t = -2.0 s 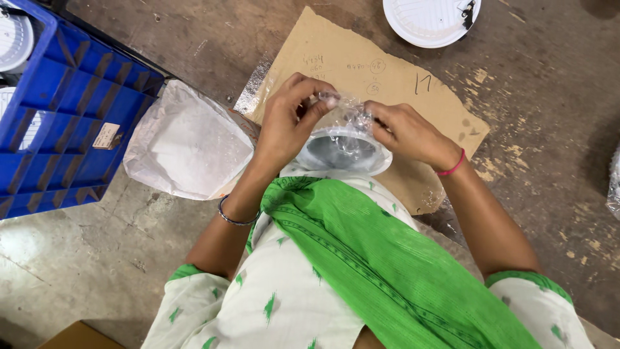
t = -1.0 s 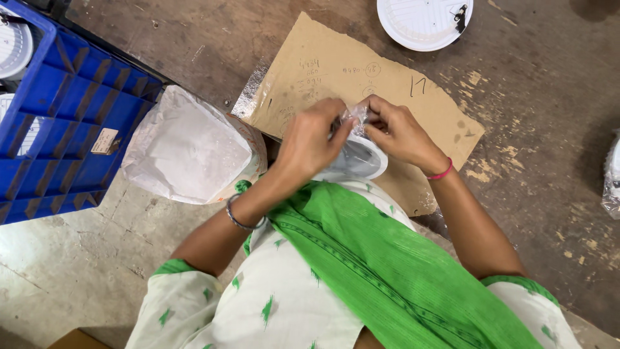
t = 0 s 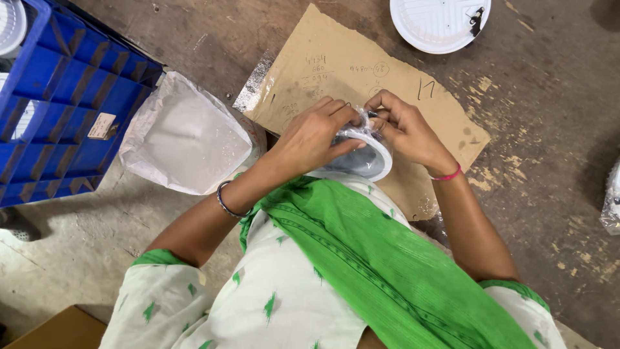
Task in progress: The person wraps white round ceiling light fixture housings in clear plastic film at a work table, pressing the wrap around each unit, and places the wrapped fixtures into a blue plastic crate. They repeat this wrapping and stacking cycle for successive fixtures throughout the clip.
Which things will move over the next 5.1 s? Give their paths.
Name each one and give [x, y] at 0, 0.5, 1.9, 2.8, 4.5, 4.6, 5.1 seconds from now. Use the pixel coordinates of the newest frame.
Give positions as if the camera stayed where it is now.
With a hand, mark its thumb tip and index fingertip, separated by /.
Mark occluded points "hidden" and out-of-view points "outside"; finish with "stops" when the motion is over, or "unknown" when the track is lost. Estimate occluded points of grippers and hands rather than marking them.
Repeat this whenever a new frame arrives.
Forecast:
white round light housing in clear plastic: [357, 157] [358, 157] [345, 147] [306, 83] outside stops
clear plastic film bag: hidden hidden hidden hidden hidden outside [333, 40]
left hand: [360, 147]/[355, 122] [351, 142]/[359, 123] [344, 122]/[344, 87] [283, 60]/[285, 51] unknown
right hand: [374, 126]/[367, 114] [372, 124]/[371, 119] [362, 115]/[361, 105] [324, 49]/[333, 20] [314, 88]/[312, 75] [307, 68]/[304, 47] [366, 73]/[373, 65]

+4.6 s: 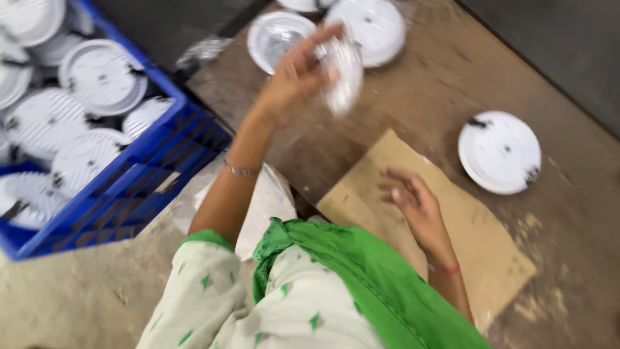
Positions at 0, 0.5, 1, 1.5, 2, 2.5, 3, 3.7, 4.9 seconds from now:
clear plastic film bag: [341, 74] [418, 172] [428, 212] [429, 166] [434, 210] [446, 219] [458, 244] [417, 222] [400, 212]
left hand: [333, 74]/[333, 30] [394, 162]/[396, 128] [384, 176]/[389, 171] [404, 198]/[406, 153] [436, 248]/[442, 193] [421, 211]/[419, 207] [476, 311]/[496, 310] [382, 197]/[376, 191] [406, 205]/[402, 169]
right hand: [396, 193]/[392, 172] [440, 201]/[445, 194] [464, 216]/[464, 212] [494, 223]/[497, 216] [446, 221]/[442, 214] [485, 230]/[486, 226] [429, 228]/[436, 206] [414, 227]/[443, 194] [448, 266]/[460, 240]

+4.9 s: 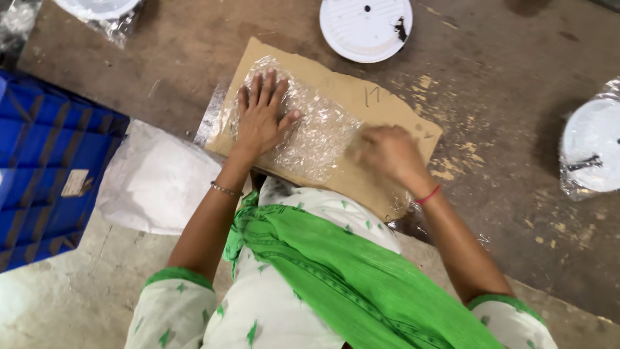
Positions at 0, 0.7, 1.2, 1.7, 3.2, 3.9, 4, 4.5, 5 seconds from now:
white round light housing with black clips: [366, 21] [366, 25] [442, 72] [373, 136] [336, 129] [320, 130] [319, 130] [329, 119] [326, 134]
clear plastic film bag: [298, 124] [286, 119] [287, 127] [267, 121] [305, 117] [341, 136] [341, 133] [332, 109] [328, 111]
left hand: [299, 114]/[284, 78] [327, 170]/[329, 128] [316, 139]/[322, 128] [316, 117]/[322, 96] [387, 172]/[403, 148] [363, 115]/[365, 92] [359, 123]/[359, 106] [310, 88]/[294, 91] [315, 83]/[314, 91]
right hand: [360, 159]/[366, 129] [395, 61]/[392, 39] [466, 98]/[469, 87] [420, 146]/[408, 140] [383, 156]/[375, 149] [358, 145]/[354, 139] [358, 147]/[355, 137] [400, 127]/[396, 122] [363, 89]/[351, 93]

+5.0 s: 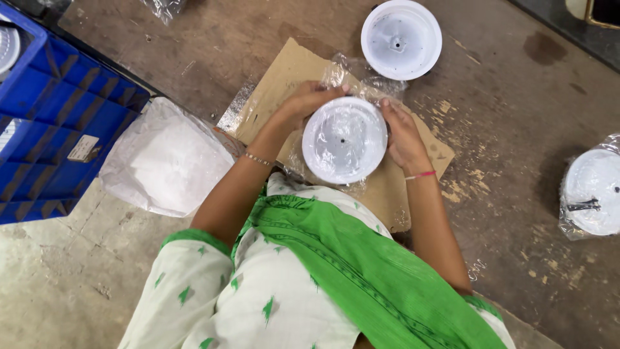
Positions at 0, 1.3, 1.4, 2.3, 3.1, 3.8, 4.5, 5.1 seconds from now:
white round light housing with black clips: [345, 140] [356, 160] [357, 160] [358, 161] [348, 162] [346, 164] [342, 170] [348, 173]
clear plastic film bag: [351, 118] [366, 129] [367, 128] [373, 134] [369, 126] [355, 134] [343, 131] [354, 149]
left hand: [344, 89]/[340, 98] [352, 100]/[362, 91] [353, 100]/[361, 89] [358, 106]/[370, 90] [329, 92]/[348, 87] [331, 100]/[348, 91] [330, 116]/[339, 99] [338, 130]/[355, 125]
right hand: [388, 103]/[375, 105] [412, 107]/[398, 105] [423, 112]/[398, 108] [379, 139]/[376, 123] [407, 121]/[402, 115] [369, 141]/[368, 137] [359, 144]/[364, 142] [362, 148]/[364, 142]

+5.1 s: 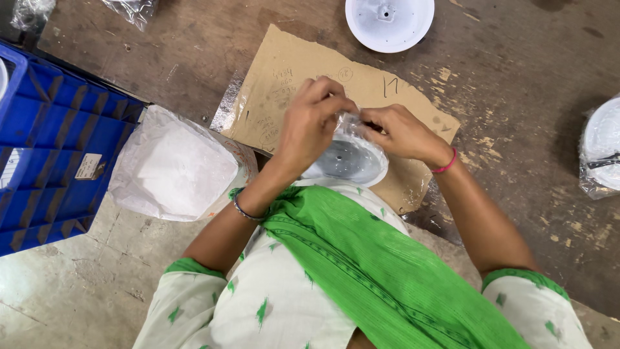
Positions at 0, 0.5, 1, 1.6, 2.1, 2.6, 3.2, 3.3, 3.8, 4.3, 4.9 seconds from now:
white round light housing with black clips: [347, 160] [362, 161] [356, 163] [359, 163] [359, 161] [358, 161] [361, 159] [361, 158] [346, 153] [259, 77] outside
clear plastic film bag: [351, 134] [360, 135] [360, 140] [358, 134] [360, 135] [360, 134] [364, 135] [363, 139] [346, 142] [264, 72] outside
left hand: [330, 117]/[347, 110] [362, 161]/[360, 124] [354, 128]/[352, 122] [354, 150]/[354, 128] [352, 143]/[354, 127] [349, 143]/[353, 128] [349, 143]/[357, 125] [352, 145]/[359, 126] [341, 127]/[334, 89] [223, 63]/[232, 63] outside
right hand: [359, 131]/[361, 125] [370, 132]/[361, 122] [365, 132]/[359, 123] [369, 128]/[362, 115] [368, 128]/[358, 106] [365, 126]/[363, 103] [369, 121]/[360, 117] [369, 123]/[362, 117] [354, 125]/[357, 113] [258, 118]/[235, 111] [273, 122]/[266, 97]

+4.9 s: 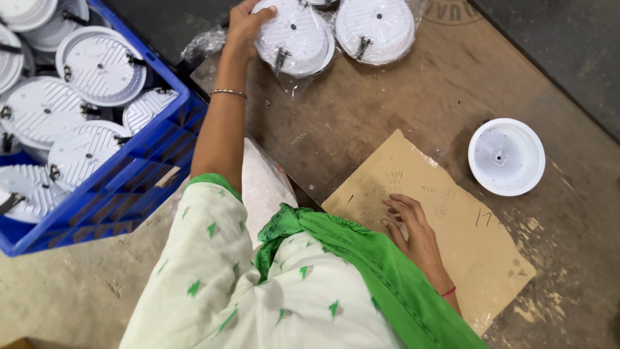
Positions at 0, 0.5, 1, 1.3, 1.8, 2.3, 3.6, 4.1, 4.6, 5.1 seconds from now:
white round light housing with black clips: [506, 157] [506, 157] [506, 157] [506, 157] [506, 152] [515, 170] [466, 174] [462, 183] [508, 226] [505, 232]
right hand: [384, 222]/[386, 200] [375, 214]/[373, 198] [388, 221]/[388, 207] [438, 221]/[440, 208] [497, 188]/[493, 171] [538, 213]/[541, 197] [493, 212]/[493, 198] [490, 219]/[490, 210] [499, 247]/[510, 238] [475, 252]/[489, 241]

